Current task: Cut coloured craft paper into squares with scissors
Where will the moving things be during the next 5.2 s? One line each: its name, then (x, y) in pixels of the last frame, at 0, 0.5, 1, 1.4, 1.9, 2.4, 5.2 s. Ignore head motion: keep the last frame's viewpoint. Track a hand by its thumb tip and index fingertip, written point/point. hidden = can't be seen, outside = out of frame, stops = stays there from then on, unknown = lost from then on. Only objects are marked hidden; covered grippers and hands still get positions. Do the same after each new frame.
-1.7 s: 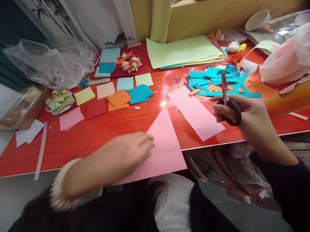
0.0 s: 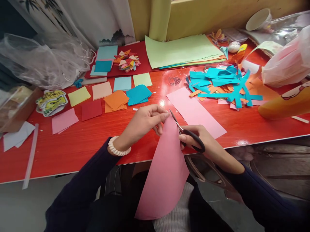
black-handled scissors: (183, 131) (182, 131) (181, 131) (180, 131) (181, 131) (242, 103) (223, 114)
large creased pink paper sheet: (164, 173) (164, 174) (165, 174) (165, 175) (162, 176) (159, 153) (159, 134)
left hand: (172, 115)/(168, 119) (171, 116)/(168, 119) (171, 116)/(169, 119) (171, 116)/(168, 119) (172, 117)/(169, 121) (146, 106)/(145, 109) (138, 170)/(137, 174)
right hand: (174, 138)/(179, 145) (175, 138)/(186, 145) (174, 139)/(183, 145) (174, 139)/(184, 145) (174, 137)/(180, 142) (225, 112)/(230, 97) unknown

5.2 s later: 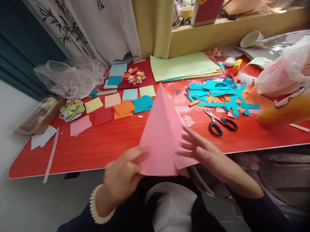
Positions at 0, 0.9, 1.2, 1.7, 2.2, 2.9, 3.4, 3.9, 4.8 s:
large creased pink paper sheet: (161, 137) (161, 135) (164, 143) (164, 146) (166, 132) (166, 144) (159, 148) (163, 151) (167, 153)
left hand: (142, 168)/(141, 171) (126, 144)/(125, 152) (134, 143)/(130, 140) (136, 145)/(139, 141) (148, 168)/(153, 149) (155, 127)/(152, 122) (153, 125)/(153, 125) (156, 128)/(155, 127) (150, 129)/(151, 133)

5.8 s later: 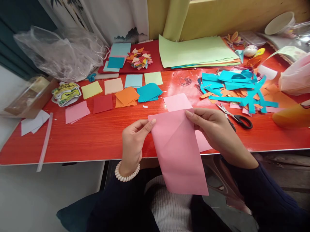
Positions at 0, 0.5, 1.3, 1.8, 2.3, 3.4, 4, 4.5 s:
large creased pink paper sheet: (180, 153) (183, 161) (181, 142) (182, 126) (182, 144) (195, 137) (181, 131) (192, 140)
left hand: (156, 121)/(156, 124) (159, 121)/(160, 124) (165, 131)/(165, 135) (165, 152)/(163, 160) (160, 123)/(155, 120) (171, 147)/(173, 152) (165, 129)/(162, 136) (167, 132)/(166, 137)
right hand: (186, 112)/(180, 120) (157, 113)/(159, 113) (168, 92)/(169, 96) (173, 86)/(173, 90) (159, 104)/(162, 107) (174, 93)/(176, 99) (173, 82)/(174, 89) (170, 93)/(173, 99)

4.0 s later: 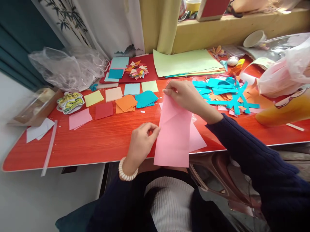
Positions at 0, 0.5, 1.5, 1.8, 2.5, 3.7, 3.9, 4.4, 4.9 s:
large creased pink paper sheet: (175, 131) (186, 139) (179, 141) (160, 142) (164, 153) (175, 143) (174, 145) (171, 146) (171, 144)
pink rectangular paper strip: (196, 138) (196, 138) (196, 138) (188, 137) (174, 137) (177, 141) (176, 143) (173, 145) (173, 143)
left hand: (161, 130)/(159, 136) (162, 132)/(162, 136) (167, 130)/(162, 134) (148, 129)/(145, 128) (159, 135)/(163, 128) (155, 121)/(153, 119) (157, 123)/(156, 126) (155, 121)/(152, 132) (156, 123)/(156, 127)
right hand: (166, 90)/(167, 95) (164, 99)/(167, 104) (161, 97)/(165, 103) unknown

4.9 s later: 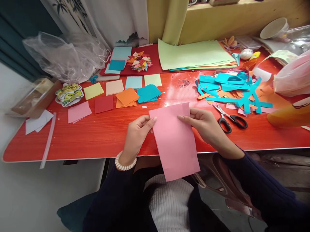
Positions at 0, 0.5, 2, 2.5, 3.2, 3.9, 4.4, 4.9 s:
black-handled scissors: (228, 118) (228, 118) hidden (225, 121) (200, 148) (198, 158) (197, 157) (195, 156)
large creased pink paper sheet: (174, 143) (167, 116) (158, 103) (157, 100) (137, 83) (138, 72) (140, 74) (137, 75)
pink rectangular paper strip: (175, 142) (168, 114) (159, 101) (158, 98) (139, 82) (140, 71) (142, 73) (139, 74)
left hand: (159, 120)/(157, 124) (164, 123)/(163, 124) (164, 126)/(163, 124) (163, 124)/(162, 121) (156, 118)/(154, 114) (159, 117)/(157, 116) (159, 119)/(157, 119) (157, 119)/(155, 116)

